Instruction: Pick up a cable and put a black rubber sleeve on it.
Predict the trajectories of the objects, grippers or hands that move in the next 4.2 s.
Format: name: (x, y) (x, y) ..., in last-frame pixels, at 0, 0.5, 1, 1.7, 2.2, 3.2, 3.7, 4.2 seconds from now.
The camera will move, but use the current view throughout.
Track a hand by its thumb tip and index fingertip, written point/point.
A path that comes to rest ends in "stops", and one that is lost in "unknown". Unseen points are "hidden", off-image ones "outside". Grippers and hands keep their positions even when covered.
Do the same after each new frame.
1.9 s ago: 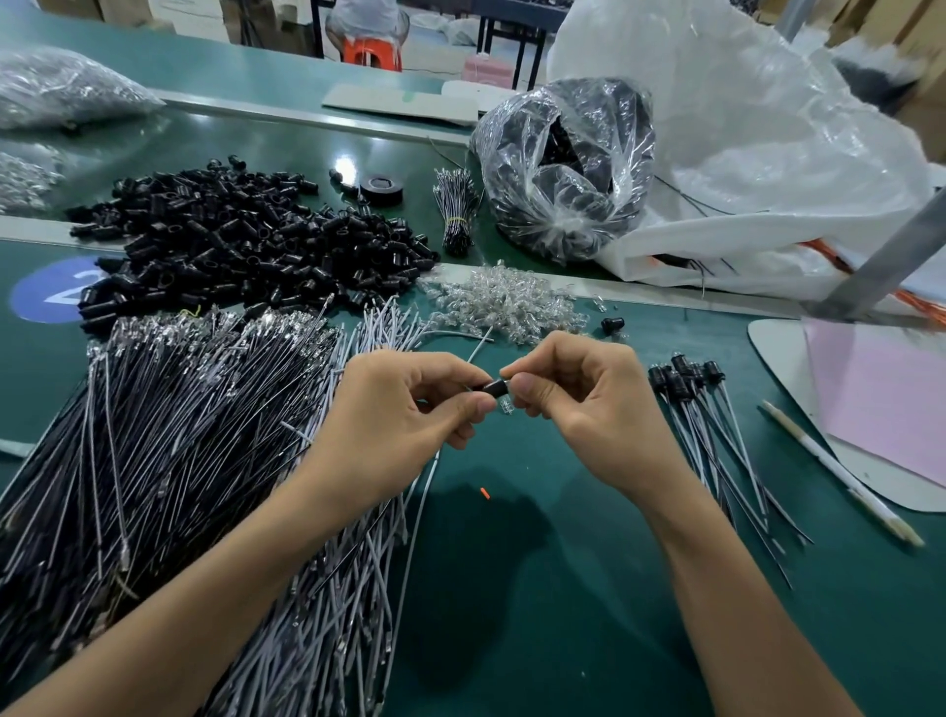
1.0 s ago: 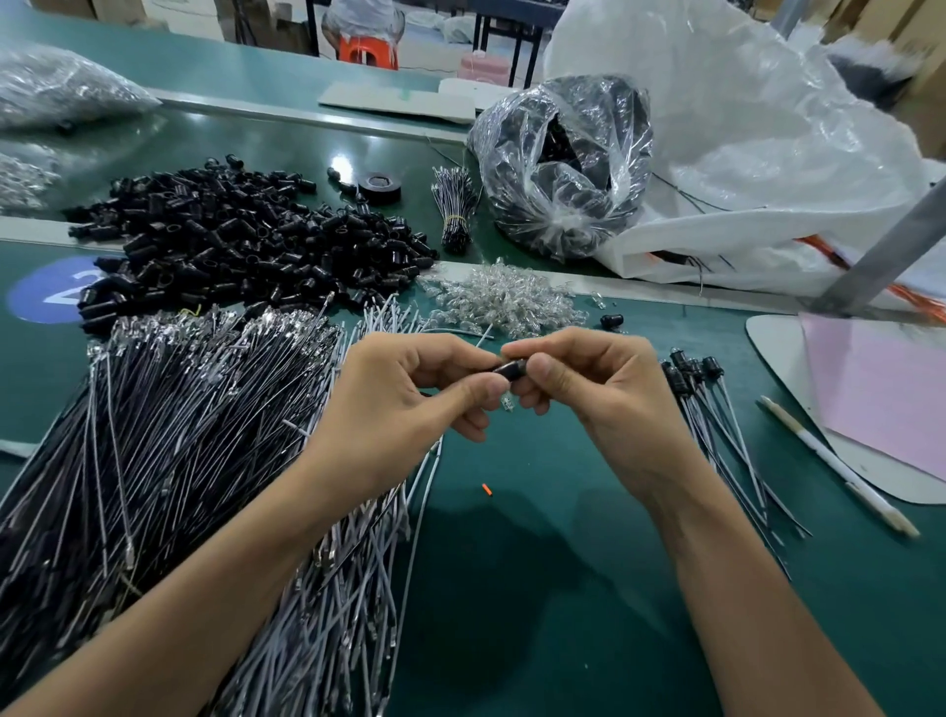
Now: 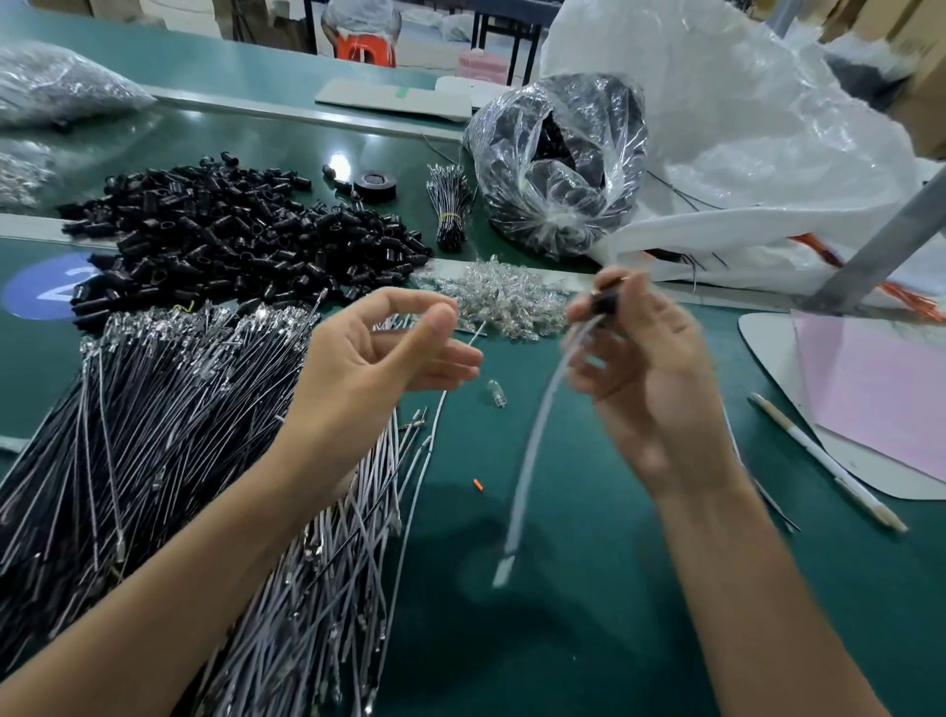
cable pair with black rubber sleeve: (603, 303) (697, 364) hidden hidden hidden hidden hidden hidden
grey and black cable pair: hidden hidden hidden (437, 468) (461, 448) (519, 386) (542, 331) (532, 346)
left hand: (453, 311)/(457, 308) (350, 299)/(361, 295) (177, 251)/(207, 240) (330, 420)/(313, 415) (349, 376)/(344, 376) (477, 287)/(477, 264) (501, 280)/(491, 262) (293, 273)/(328, 268)
right hand: (615, 283)/(582, 294) (696, 340)/(698, 361) (331, 401)/(349, 411) (400, 375)/(390, 366) (435, 348)/(417, 354) (473, 316)/(472, 324) (539, 337)/(546, 335) (530, 348)/(531, 348)

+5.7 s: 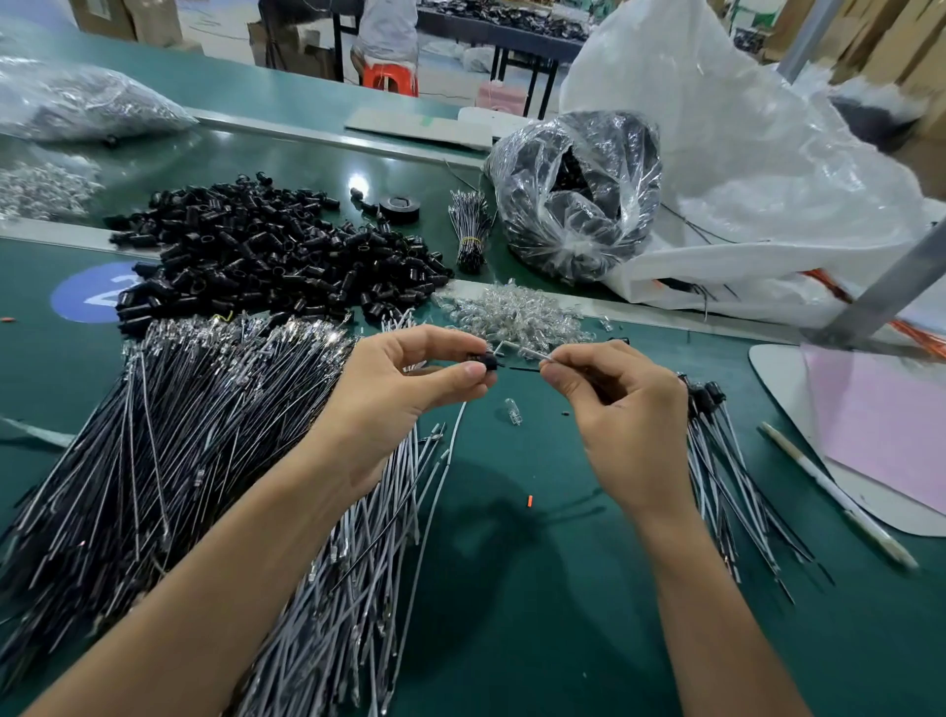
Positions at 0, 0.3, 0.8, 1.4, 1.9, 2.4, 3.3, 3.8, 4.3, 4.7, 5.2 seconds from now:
grey and black cable pair: (535, 368) (535, 365) (533, 366) (531, 369) (526, 368) (524, 367) (532, 367) (535, 366) (527, 377) (526, 382) (492, 368)
black rubber sleeve: (483, 362) (483, 362) (483, 360) (490, 369) (486, 360) (502, 375) (484, 351) (493, 353) (507, 370) (508, 380) (511, 378)
left hand: (485, 374)/(487, 351) (485, 373)/(489, 349) (485, 372)/(490, 345) (490, 376)/(498, 347) (490, 378)/(494, 348) (506, 396)/(507, 358) (473, 365)/(473, 345) (476, 368)/(480, 349) (492, 379)/(496, 362) (493, 388)/(498, 373) (482, 352)/(491, 354)
right hand: (542, 367)/(540, 363) (544, 360)/(549, 353) (543, 361)/(547, 356) (539, 364)/(541, 362) (535, 363)/(535, 367) (522, 374)/(520, 374) (549, 373)/(549, 366) (547, 373)/(546, 368) (526, 379)/(528, 372) (516, 387)/(518, 369) (509, 392)/(513, 370)

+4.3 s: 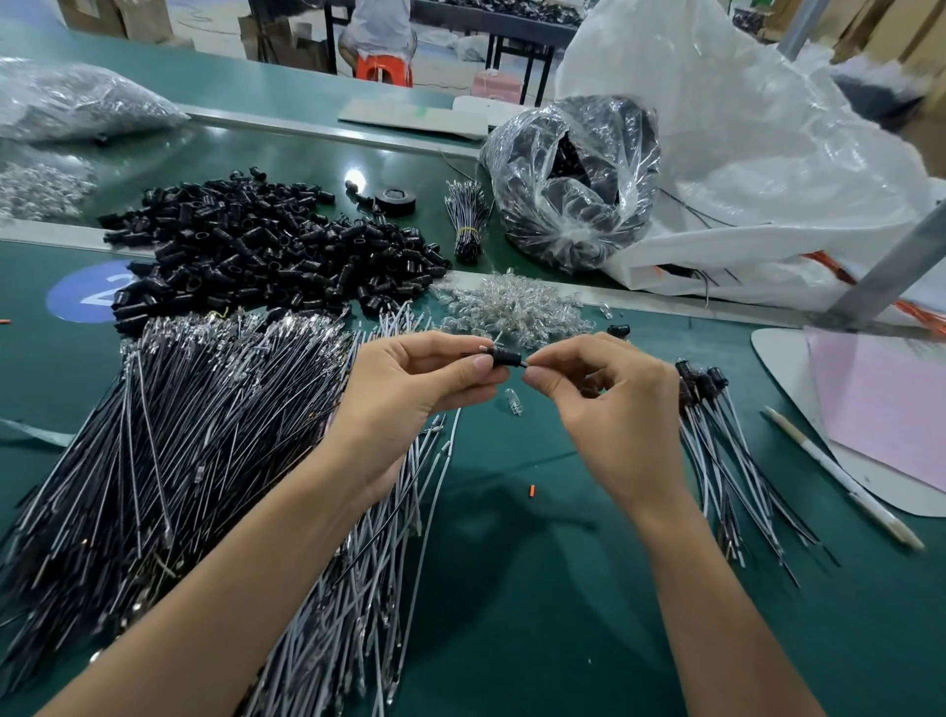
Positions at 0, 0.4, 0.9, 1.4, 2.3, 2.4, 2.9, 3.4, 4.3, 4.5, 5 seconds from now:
grey and black cable pair: (526, 365) (525, 370) (491, 356) (547, 325) (525, 444) (527, 444) (515, 442) (522, 432) (528, 449) (523, 433) (531, 434)
black rubber sleeve: (506, 358) (507, 369) (510, 367) (628, 309) (504, 371) (504, 371) (488, 362) (486, 365) (482, 364) (493, 361) (503, 364)
left hand: (491, 368)/(495, 351) (492, 376)/(497, 362) (481, 341)/(490, 343) (450, 338)/(459, 344) (503, 363)/(507, 340) (506, 357)/(511, 342) (488, 334)/(493, 329) (483, 337)/(482, 329) (479, 337)/(481, 327) (488, 347)/(487, 341) (507, 349)/(509, 333)
right hand: (525, 368)/(528, 360) (516, 376)/(517, 358) (509, 380)/(512, 359) (628, 316)/(633, 307) (488, 387)/(489, 388) (489, 385)/(490, 385) (482, 385)/(486, 394) (490, 379)/(478, 382) (470, 386)/(472, 374) (478, 379)/(480, 363) (489, 379)/(490, 376)

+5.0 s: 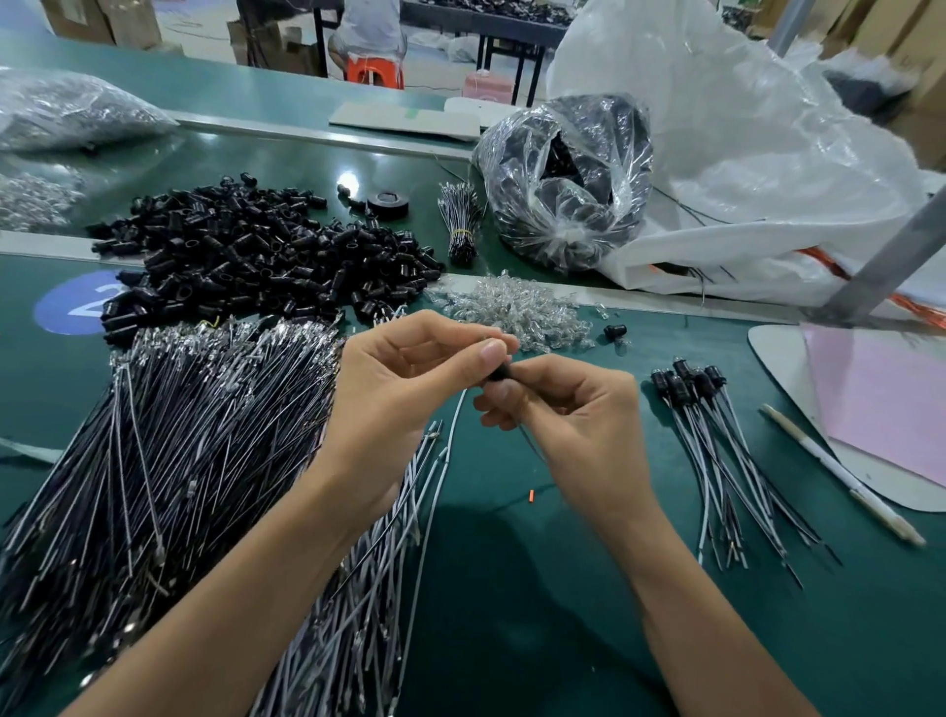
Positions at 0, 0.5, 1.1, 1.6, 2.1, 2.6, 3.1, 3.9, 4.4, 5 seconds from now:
grey and black cable pair: (528, 441) (529, 441) (516, 426) (487, 394) (475, 415) (458, 444) (443, 429) (448, 445) (441, 460) (446, 455)
black rubber sleeve: (498, 370) (490, 340) (500, 343) (488, 338) (471, 308) (445, 315) (469, 355) (496, 372) (502, 393) (517, 355)
small clear bulb: hidden hidden hidden hidden hidden hidden hidden (522, 356) (517, 388) hidden
left hand: (501, 356)/(503, 339) (505, 364)/(513, 337) (519, 369)/(516, 324) (503, 368)/(500, 326) (493, 333)/(492, 311) (453, 332)/(467, 327) (475, 371)/(469, 357) (501, 392)/(510, 365) (512, 414)/(515, 390) (529, 388)/(520, 366)
right hand: (484, 385)/(485, 382) (484, 380)/(485, 385) (480, 371)/(484, 382) (468, 394)/(472, 401) (460, 385)/(460, 409) (508, 342)/(485, 357) (519, 341)/(522, 335) (521, 368)/(506, 353) (519, 394)/(519, 394) (526, 358)/(514, 343)

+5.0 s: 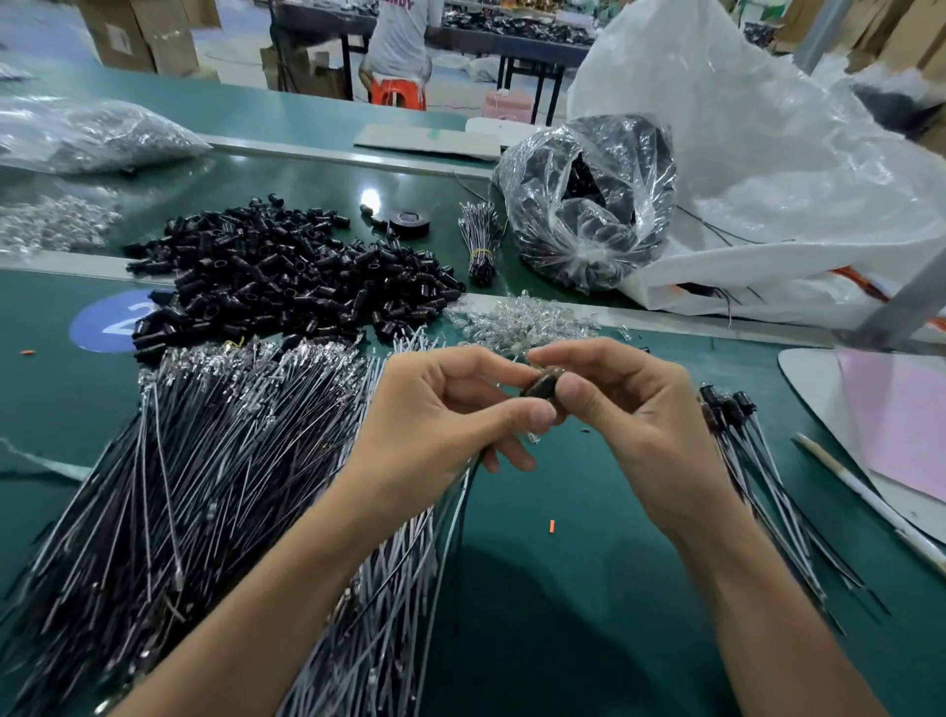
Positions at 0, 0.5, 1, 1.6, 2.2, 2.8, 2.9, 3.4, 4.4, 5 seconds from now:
grey and black cable pair: (467, 488) (824, 469) (744, 540) stops
black rubber sleeve: (542, 387) (822, 301) (663, 438) stops
thin black cable: hidden hidden hidden hidden hidden (385, 320) (413, 364) (506, 421) (506, 408) (510, 411)
thin grey cable: hidden hidden hidden hidden hidden hidden (467, 446) (519, 476) (505, 392) (505, 394)
left hand: (554, 420)/(544, 397) (450, 312)/(459, 331) (289, 265)/(332, 289) (343, 420)/(325, 416) (291, 401)/(318, 407) (377, 254)/(398, 251) (390, 275)/(410, 273) (494, 373)/(504, 370) (471, 377)/(473, 367) (474, 385)/(484, 380)
right hand: (550, 387)/(538, 371) (817, 277)/(794, 295) (668, 350)/(676, 363) (503, 405)/(502, 422) (493, 415)/(490, 431) (410, 432)/(411, 468) (460, 384)/(453, 412) (511, 366)/(508, 376) (519, 392)/(516, 407) (523, 394)/(513, 402)

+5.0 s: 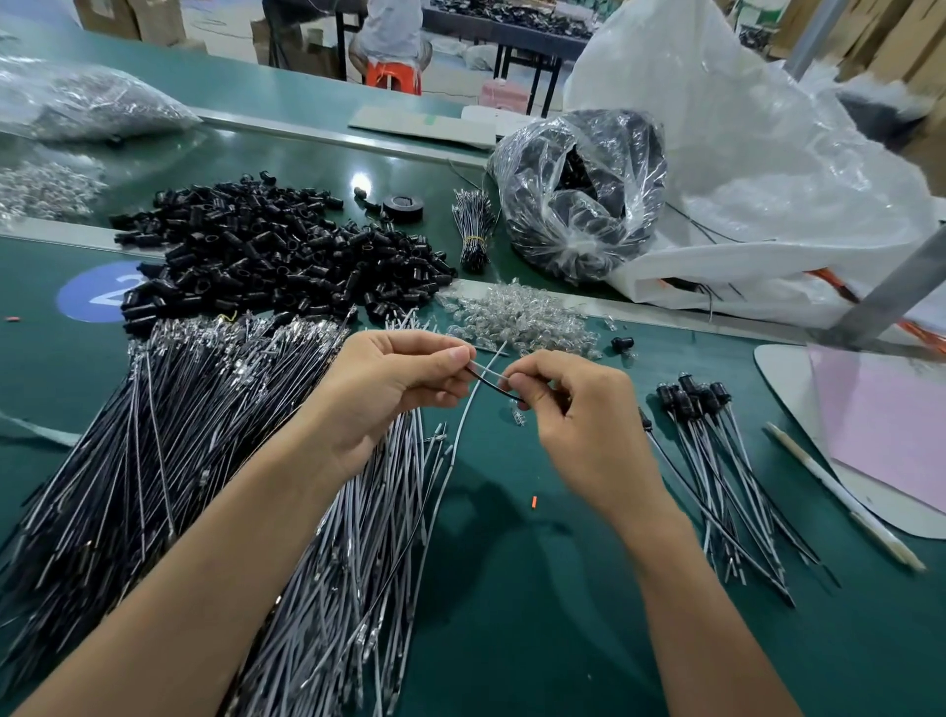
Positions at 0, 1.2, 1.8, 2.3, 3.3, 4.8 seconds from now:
thin black cable: (500, 390) (591, 365) (533, 441) (493, 379) (496, 383) (516, 381)
thin grey cable: (495, 374) (591, 369) (533, 445) (497, 362) (498, 369) (512, 355)
left hand: (466, 363)/(475, 360) (509, 391)/(509, 382) (500, 341)/(505, 335) (486, 345)/(491, 334) (482, 356)/(479, 345) (365, 302)/(402, 286)
right hand: (512, 375)/(502, 383) (639, 339)/(623, 333) (491, 367)/(487, 383) (496, 376)/(493, 383) (508, 381)/(502, 384) (526, 369)/(522, 363)

